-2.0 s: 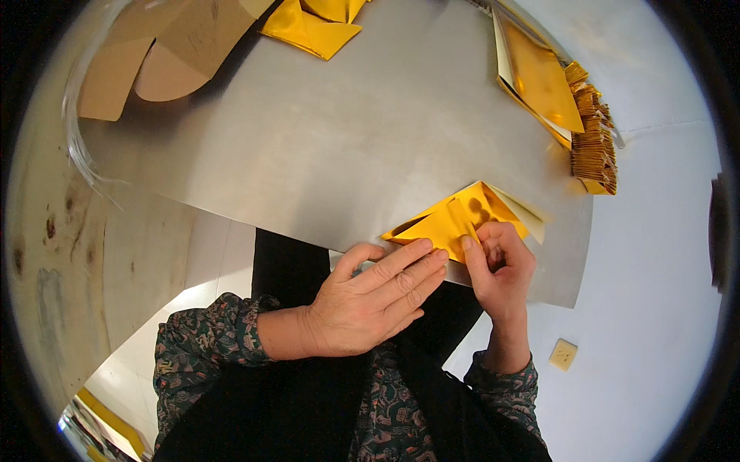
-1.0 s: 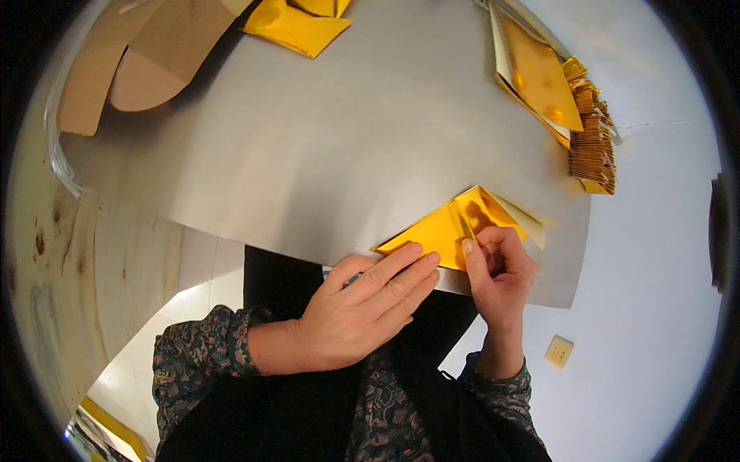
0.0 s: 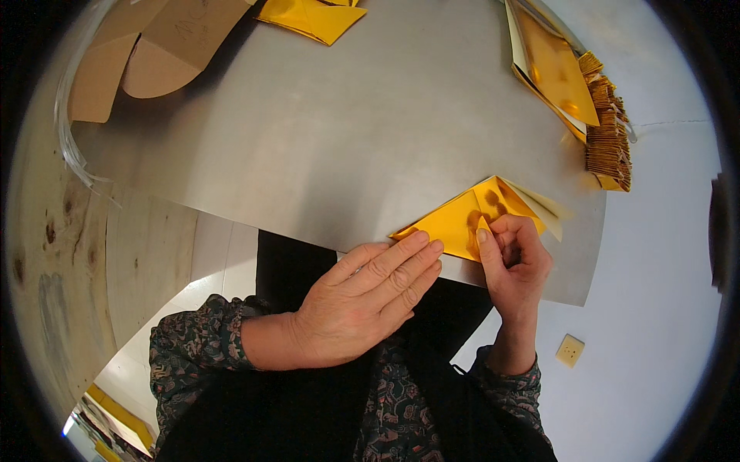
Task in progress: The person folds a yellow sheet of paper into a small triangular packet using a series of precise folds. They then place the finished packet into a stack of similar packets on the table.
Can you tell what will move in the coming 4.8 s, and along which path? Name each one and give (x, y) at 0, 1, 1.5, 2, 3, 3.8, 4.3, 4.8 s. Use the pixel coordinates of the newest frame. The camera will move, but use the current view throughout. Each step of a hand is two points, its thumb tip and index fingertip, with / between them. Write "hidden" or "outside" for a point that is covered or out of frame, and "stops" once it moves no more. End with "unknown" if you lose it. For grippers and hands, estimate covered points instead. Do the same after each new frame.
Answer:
folded gold paper sheet: (478, 216) (473, 215) (473, 213) (489, 212) (487, 207) (489, 201) (485, 242) (489, 208)
left hand: (404, 306)/(428, 267) (382, 313)/(425, 265) (406, 310)/(433, 247) (404, 290)/(430, 235) (358, 254)/(391, 217) (416, 257)/(450, 220) (437, 242)/(452, 235) (479, 177)/(488, 160)
right hand: (479, 233)/(492, 232) (472, 232)/(487, 234) (473, 229)/(484, 231) (418, 284)/(440, 239) (464, 286)/(482, 251) (473, 281)/(513, 243) (502, 266)/(536, 231) (522, 226)/(530, 195)

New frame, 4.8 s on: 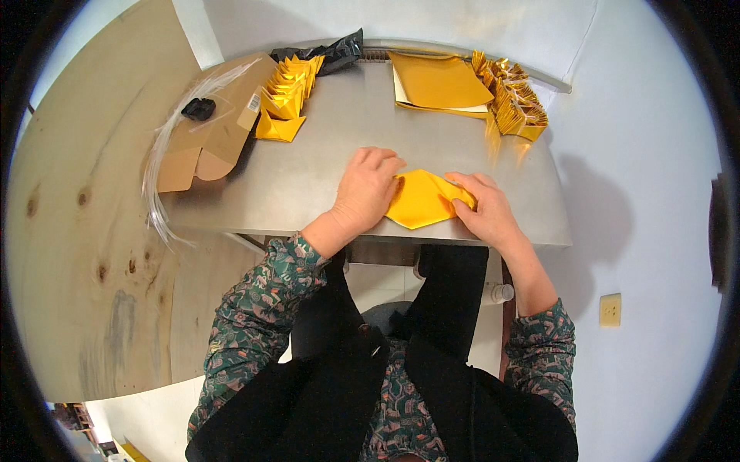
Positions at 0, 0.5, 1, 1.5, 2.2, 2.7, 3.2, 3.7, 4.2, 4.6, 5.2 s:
folded gold paper sheet: (420, 198) (426, 204) (431, 195) (437, 203) (437, 204) (428, 203) stops
left hand: (398, 179)/(401, 167) (417, 221)/(417, 186) (423, 210)/(423, 179) (429, 222)/(428, 186) unknown
right hand: (457, 200)/(450, 175) (458, 207)/(454, 195) (449, 237)/(441, 213) (451, 256)/(442, 221) (478, 238)/(482, 211) (433, 206)/(433, 174) (437, 211)/(434, 178) stops

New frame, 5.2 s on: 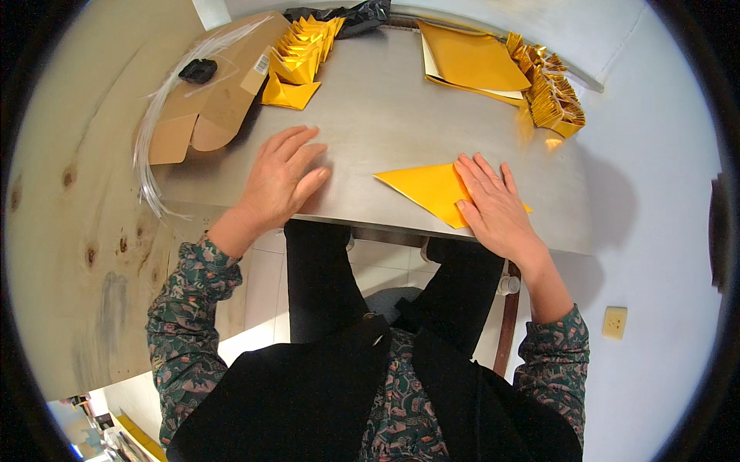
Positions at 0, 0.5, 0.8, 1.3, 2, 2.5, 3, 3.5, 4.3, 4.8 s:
folded gold paper sheet: (449, 192) (451, 195) (454, 196) (451, 197) (466, 201) (465, 201) (464, 201) (464, 206) (466, 207) (459, 208)
left hand: (333, 179)/(334, 150) (413, 207)/(426, 186) (416, 212)/(429, 186) (432, 249)/(439, 207) (453, 275)/(452, 230) (453, 279)/(455, 234) (452, 279)/(457, 237) (451, 183)/(460, 171) (452, 201)/(460, 182) (445, 206)/(455, 183)
right hand: (462, 202)/(461, 165) (466, 207)/(463, 167) (476, 231)/(470, 203) (497, 192)/(491, 183) (476, 178)/(478, 152) (472, 180)/(475, 156) (470, 182)/(474, 158) (469, 184)/(475, 158) (469, 189)/(476, 159) (463, 190)/(468, 161)

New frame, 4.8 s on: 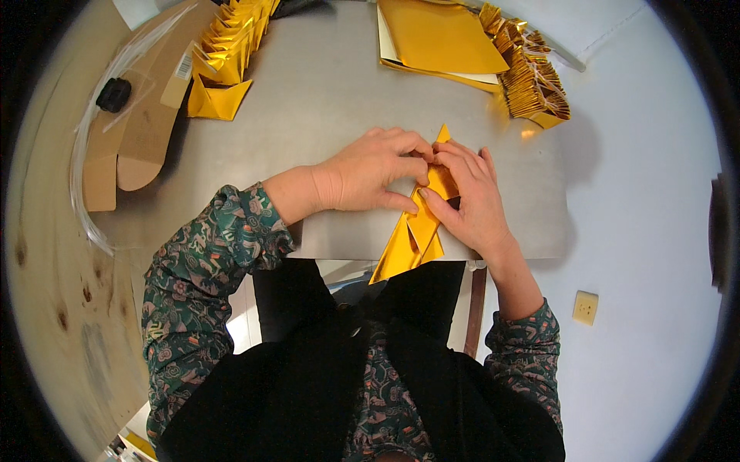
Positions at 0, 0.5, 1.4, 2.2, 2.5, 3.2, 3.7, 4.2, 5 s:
folded gold paper sheet: (422, 211) (428, 212) (417, 170) (417, 174) (417, 174) (421, 182) (417, 183) (421, 188) (426, 196)
left hand: (407, 209)/(418, 184) (408, 214)/(418, 189) (401, 174)/(400, 151) (397, 178)/(402, 152) (398, 176)/(401, 151) (399, 180)/(402, 155) (401, 189)/(408, 153) (404, 197)/(420, 127) (408, 200)/(419, 121)
right hand: (427, 192)/(435, 159) (428, 212)/(438, 158) (418, 174)/(417, 117) (425, 194)/(431, 148) (424, 229)/(424, 185) (423, 272)/(428, 224) (425, 181)/(435, 140) unknown

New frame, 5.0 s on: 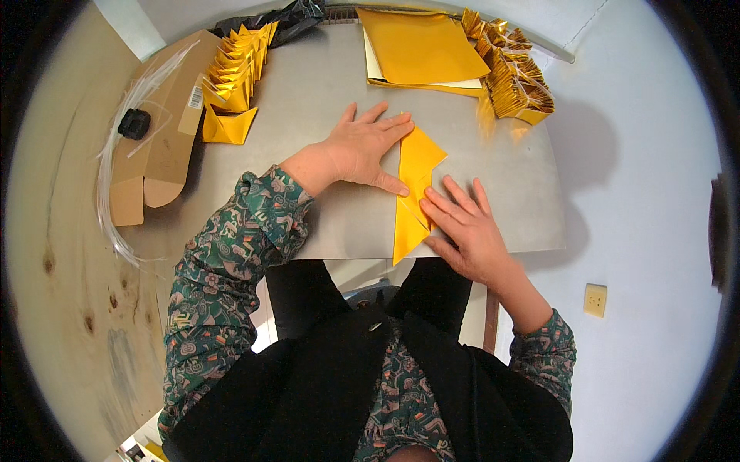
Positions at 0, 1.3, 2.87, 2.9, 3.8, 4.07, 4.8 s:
left hand: (400, 195)/(407, 124) (397, 227)/(405, 134) (384, 217)/(408, 135) (384, 217)/(408, 136) (399, 193)/(407, 137) (397, 192)/(408, 138) (392, 193)/(405, 138)
right hand: (428, 242)/(425, 202) (428, 254)/(426, 233) (416, 218)/(433, 225) (416, 217)/(434, 225) (413, 219)/(437, 225) (413, 218)/(436, 224) (412, 276)/(407, 243)

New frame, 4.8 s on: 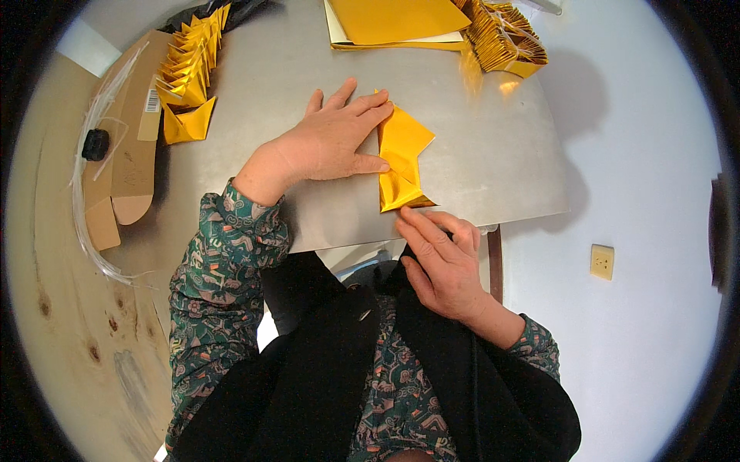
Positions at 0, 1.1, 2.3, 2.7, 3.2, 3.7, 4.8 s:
right hand: (413, 258)/(403, 223) (413, 252)/(406, 214) (421, 245)/(409, 215) (428, 239)/(413, 213) (439, 242)/(421, 220) (453, 240)/(433, 219) (416, 243)/(402, 207)

